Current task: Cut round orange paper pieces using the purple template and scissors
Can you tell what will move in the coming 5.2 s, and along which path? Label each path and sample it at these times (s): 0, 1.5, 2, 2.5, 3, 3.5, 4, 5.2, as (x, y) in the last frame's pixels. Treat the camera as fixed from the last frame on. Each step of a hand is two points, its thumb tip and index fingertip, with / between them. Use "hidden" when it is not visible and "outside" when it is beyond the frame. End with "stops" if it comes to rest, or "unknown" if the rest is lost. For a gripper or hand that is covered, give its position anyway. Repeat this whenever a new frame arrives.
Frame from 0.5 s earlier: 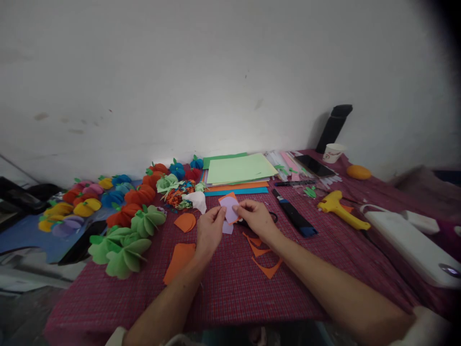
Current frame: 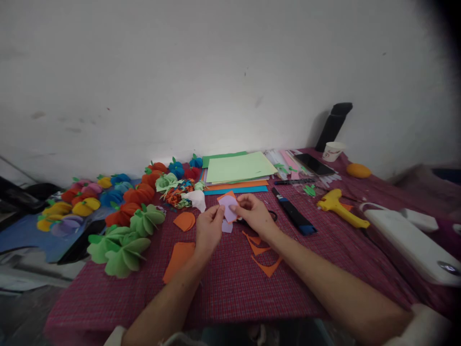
purple paper template: (228, 208) (223, 201) (225, 202) (224, 208) (221, 212) (206, 202) (192, 197) (175, 197)
folded orange paper: (230, 195) (222, 194) (226, 195) (226, 201) (221, 205) (203, 195) (189, 190) (171, 191)
black scissors: (269, 216) (269, 216) (269, 216) (269, 216) (269, 216) (269, 216) (250, 224) (201, 229)
right hand: (232, 208)/(238, 202) (230, 208)/(230, 212) (228, 213)/(228, 218) (227, 217)/(229, 225) (226, 222)/(230, 230) (238, 218)/(231, 214) (268, 233)/(255, 213) (201, 239)/(202, 222)

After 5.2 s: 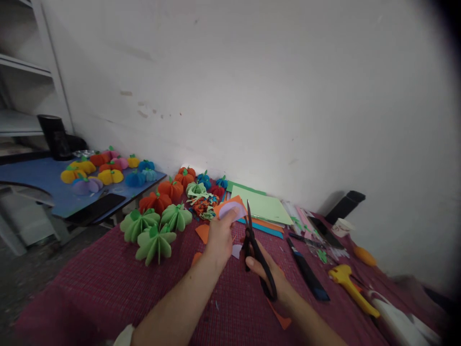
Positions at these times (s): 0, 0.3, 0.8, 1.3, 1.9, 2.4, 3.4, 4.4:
purple paper template: (232, 210) (234, 210) (234, 211) (234, 211) (235, 212) (236, 214) (249, 224) (251, 226)
folded orange paper: (230, 203) (232, 204) (233, 204) (234, 204) (234, 204) (236, 205) (244, 215) (245, 217)
black scissors: (254, 249) (256, 247) (256, 246) (256, 246) (256, 245) (259, 246) (281, 256) (279, 254)
left hand: (239, 209)/(235, 210) (240, 211)/(237, 213) (240, 211)/(237, 211) (241, 211)/(238, 212) (241, 211)/(238, 211) (242, 212)/(239, 212) (256, 223)/(254, 221) (258, 226)/(255, 224)
right hand: (247, 258)/(243, 242) (248, 255)/(244, 240) (249, 254)/(244, 240) (248, 253)/(244, 239) (248, 253)/(246, 243) (252, 254)/(247, 246) (275, 268)/(265, 245) (273, 265)/(262, 245)

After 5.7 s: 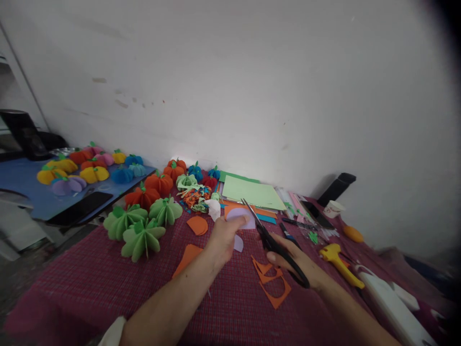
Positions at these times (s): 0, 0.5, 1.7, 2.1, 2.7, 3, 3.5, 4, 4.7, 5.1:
purple paper template: (241, 217) (242, 217) (248, 225) (251, 228) (253, 231) (254, 232) (254, 233) (257, 237) (258, 239) (260, 241)
folded orange paper: (235, 209) (234, 208) (238, 215) (241, 217) (242, 218) (243, 219) (244, 219) (247, 222) (247, 225) (248, 227)
black scissors: (271, 243) (271, 243) (285, 249) (283, 248) (288, 249) (291, 249) (292, 249) stops
left hand: (249, 217)/(247, 216) (250, 217)/(248, 217) (257, 227)/(254, 228) (259, 231)/(257, 231) (261, 234)/(259, 233) (262, 235)/(261, 235) (265, 236)/(262, 235) (266, 243)/(266, 241) (266, 245)/(267, 242) (267, 249)/(267, 245)
right hand: (266, 255)/(256, 238) (266, 254)/(263, 251) (285, 263)/(271, 248) (284, 263)/(276, 257) (288, 264)/(287, 265) (292, 263)/(291, 265) (294, 264)/(291, 265) (299, 265)/(282, 255) (295, 266)/(280, 258) (298, 266)/(286, 263)

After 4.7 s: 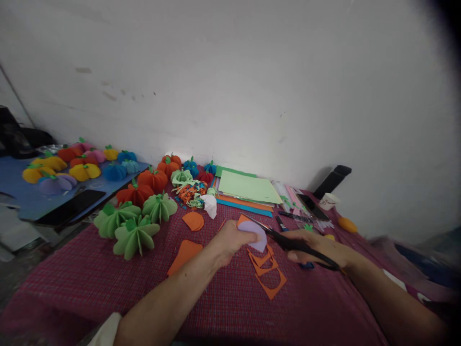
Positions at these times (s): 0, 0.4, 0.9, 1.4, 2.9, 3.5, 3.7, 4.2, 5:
purple paper template: (254, 234) (255, 235) (256, 238) (258, 243) (257, 246) (256, 245) (256, 230) (245, 223) (247, 229)
folded orange paper: (242, 219) (244, 221) (245, 225) (249, 226) (247, 232) (248, 232) (247, 225) (242, 215) (245, 214)
black scissors: (287, 243) (290, 243) (295, 241) (299, 240) (268, 228) (264, 225) (272, 213) (265, 213) (294, 263)
left hand: (261, 239)/(262, 235) (262, 242)/(262, 239) (261, 246)/(263, 242) (262, 252)/(263, 246) (262, 253)/(259, 251) (263, 253)/(258, 248) (266, 235)/(265, 229) (253, 217)/(252, 215) (253, 220)/(248, 220)
right hand: (289, 259)/(275, 251) (293, 259)/(281, 255) (299, 257)/(282, 253) (305, 255)/(290, 249) (260, 244)/(259, 224) (257, 243)/(256, 224) (260, 230)/(264, 214) (249, 224)/(258, 210) (300, 283)/(283, 273)

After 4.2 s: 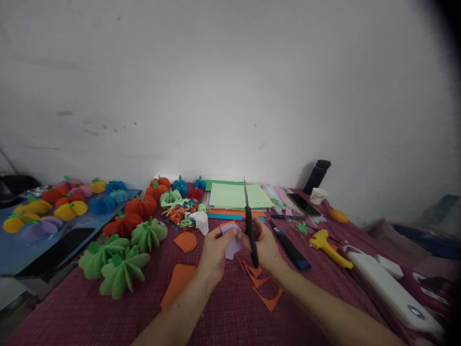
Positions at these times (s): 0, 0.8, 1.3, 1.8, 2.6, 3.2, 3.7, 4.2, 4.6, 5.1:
purple paper template: (231, 236) (234, 242) (236, 246) (236, 246) (237, 246) (239, 249) (241, 251) (242, 253) stops
folded orange paper: (228, 229) (231, 226) (231, 229) (230, 230) (231, 230) (233, 232) (235, 234) (236, 235) stops
black scissors: (249, 223) (283, 269) (266, 263) (261, 261) (263, 261) (270, 260) (272, 262) (273, 262) stops
left hand: (237, 229)/(238, 227) (239, 231)/(235, 233) (241, 236)/(238, 236) (242, 236)/(239, 236) (243, 237)/(240, 237) (246, 240)/(243, 241) (248, 242)/(245, 243) (249, 244)/(247, 244) (251, 245)/(247, 248) (252, 247)/(249, 248)
right hand: (235, 236)/(243, 221) (289, 288)/(276, 281) (267, 278)/(261, 278) (259, 274)/(254, 271) (261, 274)/(264, 279) (271, 275)/(276, 281) (272, 277)/(264, 275) (274, 277)/(272, 279) (277, 278)/(276, 283) (279, 280)/(272, 276)

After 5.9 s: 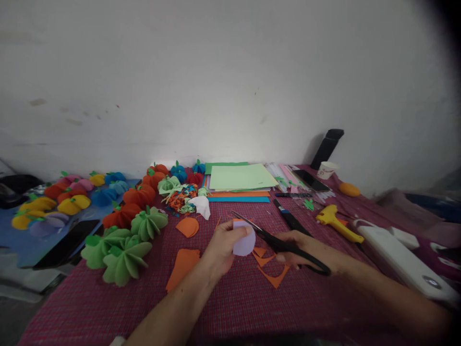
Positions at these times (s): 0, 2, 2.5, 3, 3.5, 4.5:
purple paper template: (244, 238) (248, 245) (237, 230) (228, 221) (237, 218) (245, 228)
black scissors: (276, 243) hidden (275, 227) (264, 242) (270, 245) (270, 245)
left hand: (253, 230)/(250, 230) (258, 239)/(254, 240) (243, 221)/(241, 220) (232, 213)/(230, 212) (230, 207)/(235, 210) (237, 218)/(239, 226)

